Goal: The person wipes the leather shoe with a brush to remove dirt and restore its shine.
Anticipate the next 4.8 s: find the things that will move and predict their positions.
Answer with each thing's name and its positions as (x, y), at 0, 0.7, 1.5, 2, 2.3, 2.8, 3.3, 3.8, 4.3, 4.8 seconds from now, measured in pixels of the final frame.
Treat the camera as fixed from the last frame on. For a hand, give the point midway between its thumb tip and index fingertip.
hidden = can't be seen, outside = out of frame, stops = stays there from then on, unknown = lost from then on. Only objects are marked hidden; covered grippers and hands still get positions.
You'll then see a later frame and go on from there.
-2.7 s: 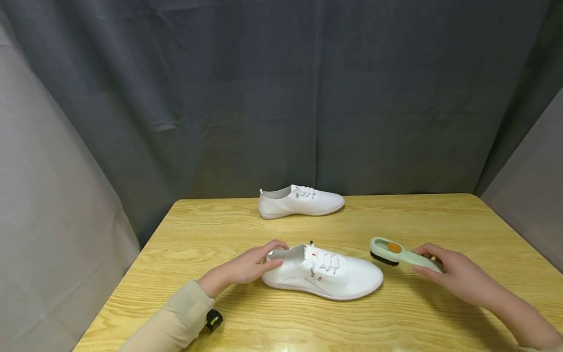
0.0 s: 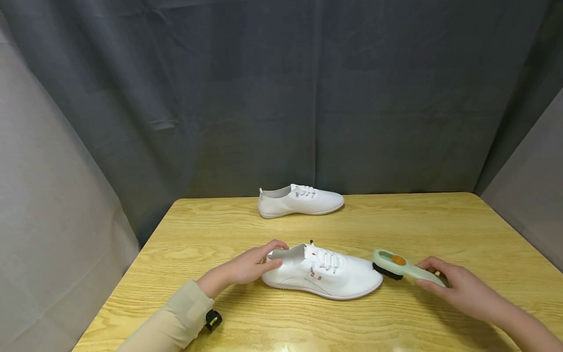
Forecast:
pale green shoe brush with orange button: (406, 268) (392, 280) (386, 267) (385, 288) (405, 262) (388, 294) (412, 280) (397, 268) (393, 261) (392, 254)
right hand: (418, 273) (405, 282) (396, 269) (399, 287) (415, 264) (402, 293) (423, 281) (409, 270) (405, 264) (405, 257)

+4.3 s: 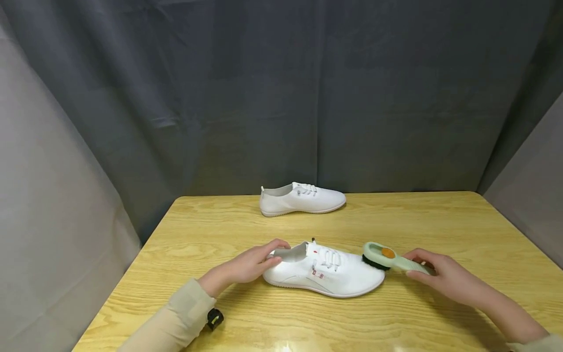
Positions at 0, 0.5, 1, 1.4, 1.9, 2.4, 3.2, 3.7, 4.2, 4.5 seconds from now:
pale green shoe brush with orange button: (395, 260) (394, 253) (386, 253) (409, 261) (418, 263) (395, 253) (392, 251) (395, 251) (404, 248) (410, 245)
right hand: (406, 263) (407, 256) (399, 254) (422, 264) (429, 267) (407, 254) (404, 251) (407, 251) (415, 250) (422, 247)

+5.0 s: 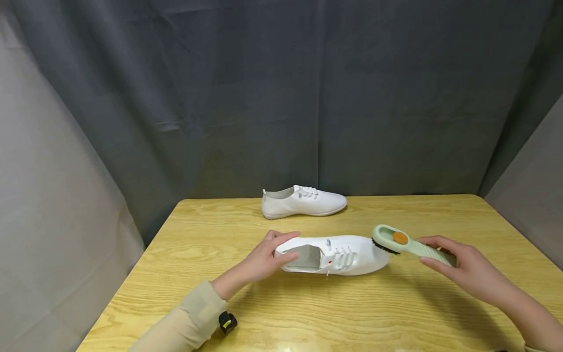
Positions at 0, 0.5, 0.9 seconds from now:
white leather shoe: (331, 255) (332, 263) (333, 267)
left hand: (306, 241) (299, 246) (300, 252)

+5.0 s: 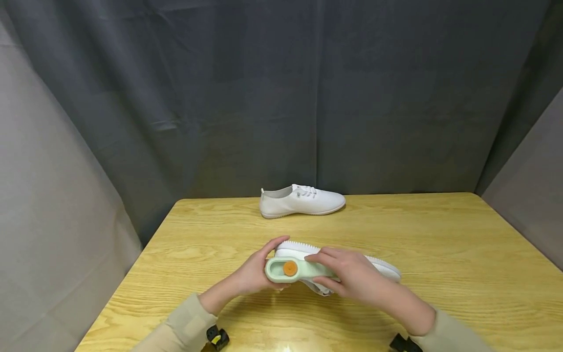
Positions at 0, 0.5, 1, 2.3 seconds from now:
pale green shoe brush with orange button: (301, 269) (313, 242) (309, 272) (314, 275)
right hand: (317, 269) (327, 247) (326, 273) (330, 274)

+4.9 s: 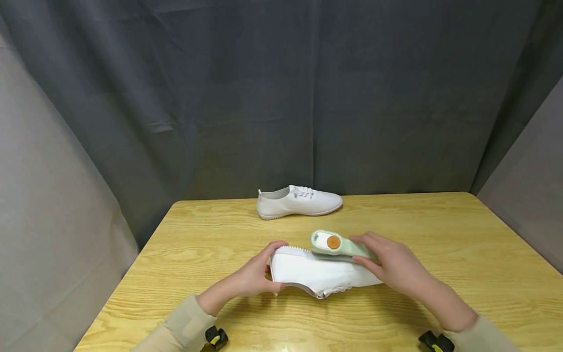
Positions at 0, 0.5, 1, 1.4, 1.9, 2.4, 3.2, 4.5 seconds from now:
pale green shoe brush with orange button: (343, 246) (334, 278) (339, 257) (347, 256) (336, 290) (359, 248) (346, 288) (369, 258)
right hand: (354, 250) (348, 278) (354, 259) (360, 257) (350, 288) (370, 252) (362, 284) (383, 261)

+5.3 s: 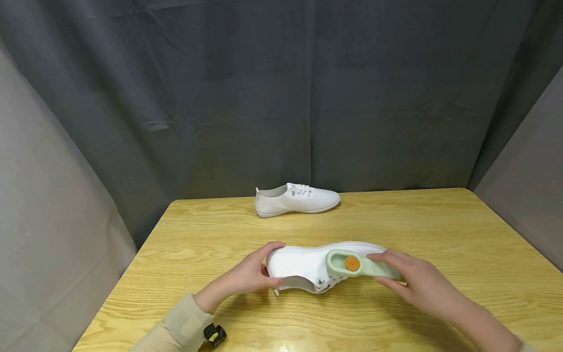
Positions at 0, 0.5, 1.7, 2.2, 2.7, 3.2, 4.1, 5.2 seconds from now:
pale green shoe brush with orange button: (363, 265) (395, 242) (404, 251) (392, 265) (423, 257) (373, 267) (386, 245) (393, 238)
right hand: (378, 267) (405, 247) (415, 255) (406, 267) (435, 261) (388, 267) (398, 250) (406, 243)

